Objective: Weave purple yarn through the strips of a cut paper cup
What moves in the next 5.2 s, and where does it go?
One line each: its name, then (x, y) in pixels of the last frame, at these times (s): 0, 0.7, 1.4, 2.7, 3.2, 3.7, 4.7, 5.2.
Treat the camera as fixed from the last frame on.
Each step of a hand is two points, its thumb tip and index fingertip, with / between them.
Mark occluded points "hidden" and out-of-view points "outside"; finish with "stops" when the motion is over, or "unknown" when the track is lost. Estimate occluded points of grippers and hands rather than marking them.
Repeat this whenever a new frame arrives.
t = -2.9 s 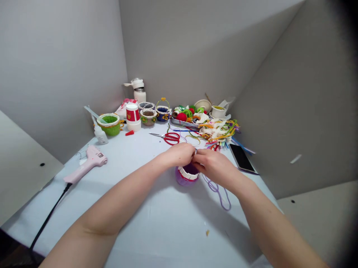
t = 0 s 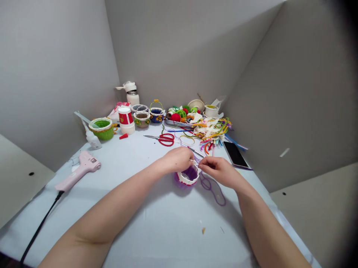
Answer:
purple yarn strand: (214, 190) (212, 190) (215, 194) (214, 190) (212, 191) (211, 191) (214, 192) (216, 197)
right hand: (200, 166)/(200, 171) (197, 167)/(194, 171) (200, 174)/(198, 178) (205, 171)/(204, 176) (197, 167)/(200, 172) (203, 173)/(201, 178) (209, 176)/(206, 178) (206, 181)/(204, 186)

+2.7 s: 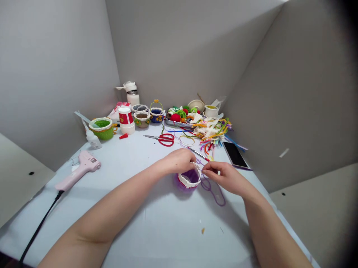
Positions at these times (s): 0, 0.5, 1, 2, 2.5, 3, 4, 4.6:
cut paper cup woven with purple yarn: (189, 179) (188, 180) (189, 180) (189, 180) (191, 181) (181, 171) (181, 171) (187, 173)
purple yarn strand: (214, 191) (212, 191) (210, 191) (214, 192) (216, 198) (213, 191) stops
left hand: (196, 167)/(192, 169) (194, 166)/(192, 168) (194, 166)/(192, 168) (195, 166)/(191, 169) (192, 168)/(193, 169) (177, 157)/(177, 158) (181, 162)/(184, 160) (184, 162)/(188, 162)
right hand: (205, 171)/(204, 176) (197, 167)/(199, 173) (203, 173)/(201, 178) (209, 176)/(206, 178) (206, 181)/(204, 186) (189, 162)/(187, 166) (192, 166)/(188, 168) (191, 163)/(187, 163)

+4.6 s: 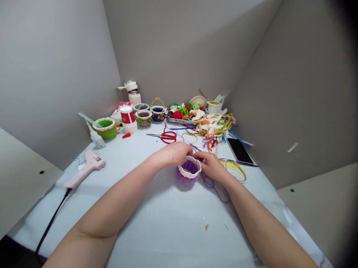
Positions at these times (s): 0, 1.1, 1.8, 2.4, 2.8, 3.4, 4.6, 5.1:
purple yarn strand: (217, 188) (215, 185) (214, 186) (210, 183) (211, 184) (214, 183) (214, 186) (213, 186)
left hand: (186, 159)/(190, 159) (193, 159)/(191, 161) (194, 158)/(190, 160) (192, 159)/(190, 162) (195, 162)/(190, 162) (195, 161)/(191, 163) (183, 157)/(183, 157) (184, 155)/(186, 157)
right hand: (193, 160)/(189, 161) (203, 162)/(202, 165) (197, 159)/(199, 163) (197, 163)/(199, 167) (208, 164)/(205, 168) (210, 166)/(206, 170) (196, 163)/(194, 167) (192, 158)/(188, 159)

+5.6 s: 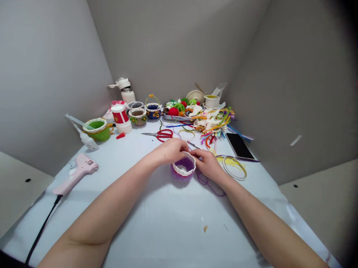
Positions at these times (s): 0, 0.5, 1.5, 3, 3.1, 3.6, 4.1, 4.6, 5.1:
cut paper cup woven with purple yarn: (183, 167) (183, 168) (184, 169) (186, 171) (186, 172) stops
purple yarn strand: (213, 186) (209, 181) (200, 173) (205, 175) (205, 176) (205, 175) (205, 176) (205, 178) (209, 180)
left hand: (186, 155)/(188, 155) (186, 154)/(186, 156) (186, 155)/(184, 157) (189, 161)/(192, 159) (192, 161)/(193, 161) (191, 159)/(191, 161) (188, 158)/(188, 160) (192, 159)/(190, 162) (192, 159)/(190, 162)
right hand: (190, 156)/(186, 158) (192, 154)/(194, 159) (192, 158)/(192, 161) (195, 163)/(192, 167) (195, 162)/(192, 167) (201, 161)/(201, 165) (194, 158)/(198, 163) (200, 164)/(198, 170) (208, 165)/(205, 169)

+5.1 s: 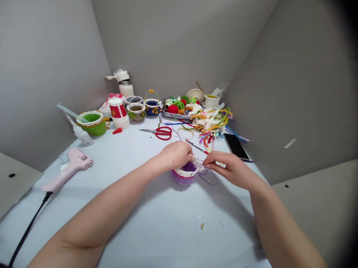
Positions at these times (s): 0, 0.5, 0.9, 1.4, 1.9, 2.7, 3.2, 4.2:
cut paper cup woven with purple yarn: (185, 173) (186, 173) (186, 174) (189, 176) (188, 176) (190, 177) (192, 179) (187, 173)
purple yarn strand: (209, 179) (197, 159) (209, 169) (210, 181) (212, 181) (211, 174) (201, 163) (201, 176)
left hand: (192, 158)/(189, 161) (187, 160)/(184, 163) (190, 162)/(191, 164) (193, 163)/(195, 162) (198, 164)/(194, 165) (198, 165)/(194, 166) (192, 163)/(190, 166) (192, 159)/(192, 161)
right hand: (208, 164)/(205, 168) (200, 169)/(198, 173) (201, 168)/(197, 170) (202, 166)/(202, 171) (205, 166)/(207, 172) (209, 169)/(206, 174) (204, 172)/(203, 177) (202, 164)/(199, 167)

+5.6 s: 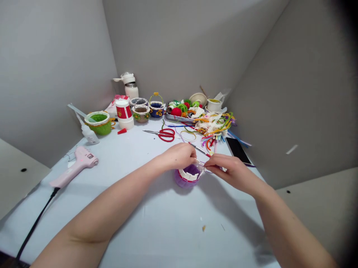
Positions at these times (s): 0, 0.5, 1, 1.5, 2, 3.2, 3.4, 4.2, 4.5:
purple yarn strand: (202, 167) (200, 162) (199, 162) (202, 166) (206, 174) (207, 170) (213, 177) (206, 182) (208, 182)
left hand: (196, 161)/(194, 163) (194, 163)/(191, 165) (187, 163)/(189, 165) (197, 167)/(194, 169) (196, 166)/(192, 168) (197, 166)/(193, 169) (193, 168)/(192, 170) (193, 166)/(197, 166) (197, 164)/(195, 167)
right hand: (209, 167)/(206, 170) (202, 173)/(200, 177) (202, 172)/(199, 173) (205, 171)/(201, 172) (206, 167)/(206, 173) (208, 179)/(207, 183) (204, 177)/(205, 183) (200, 166)/(196, 168) (207, 169)/(204, 172)

